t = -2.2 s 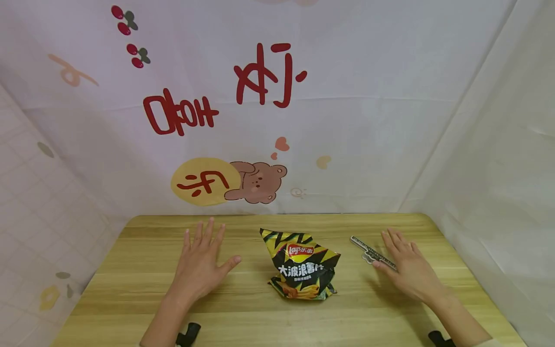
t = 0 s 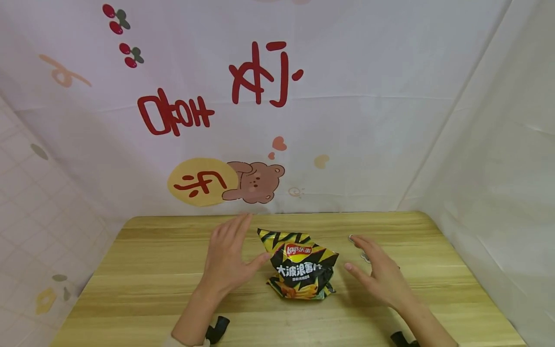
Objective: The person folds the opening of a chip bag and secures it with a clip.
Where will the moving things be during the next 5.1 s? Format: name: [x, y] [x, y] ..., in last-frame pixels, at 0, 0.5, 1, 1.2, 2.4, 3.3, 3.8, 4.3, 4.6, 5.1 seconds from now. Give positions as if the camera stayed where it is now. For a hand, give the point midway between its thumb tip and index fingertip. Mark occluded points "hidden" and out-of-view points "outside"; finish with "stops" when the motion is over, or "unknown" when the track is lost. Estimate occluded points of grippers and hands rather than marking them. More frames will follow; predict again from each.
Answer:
left hand: [263, 234] [271, 235] [279, 236] [283, 236] [305, 237] [306, 240] [304, 239] [302, 240] [302, 240] [296, 240]
right hand: [350, 252] [342, 256] [334, 257] [331, 257] [327, 257] [324, 259] [329, 260] stops

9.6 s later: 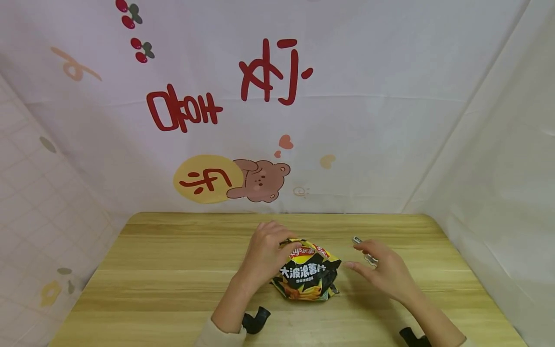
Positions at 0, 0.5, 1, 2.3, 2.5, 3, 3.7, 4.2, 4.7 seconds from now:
long white sealing clip: [374, 254] [374, 254] [376, 253] [380, 251] [380, 251] [382, 248] [382, 243] [374, 250] [366, 259]
right hand: [353, 258] [366, 255] [371, 258] [377, 250] [380, 248] [385, 247] [389, 241] [382, 249] [374, 260]

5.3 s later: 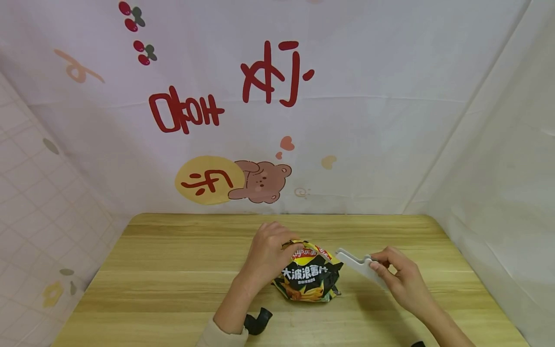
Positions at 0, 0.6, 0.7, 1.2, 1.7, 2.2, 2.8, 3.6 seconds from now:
long white sealing clip: [364, 267] [357, 271] [357, 271] [348, 267] [342, 263] [335, 259] [327, 255] [319, 250]
right hand: [374, 268] [367, 270] [365, 269] [357, 267] [351, 261] [345, 259] [338, 255] [330, 251]

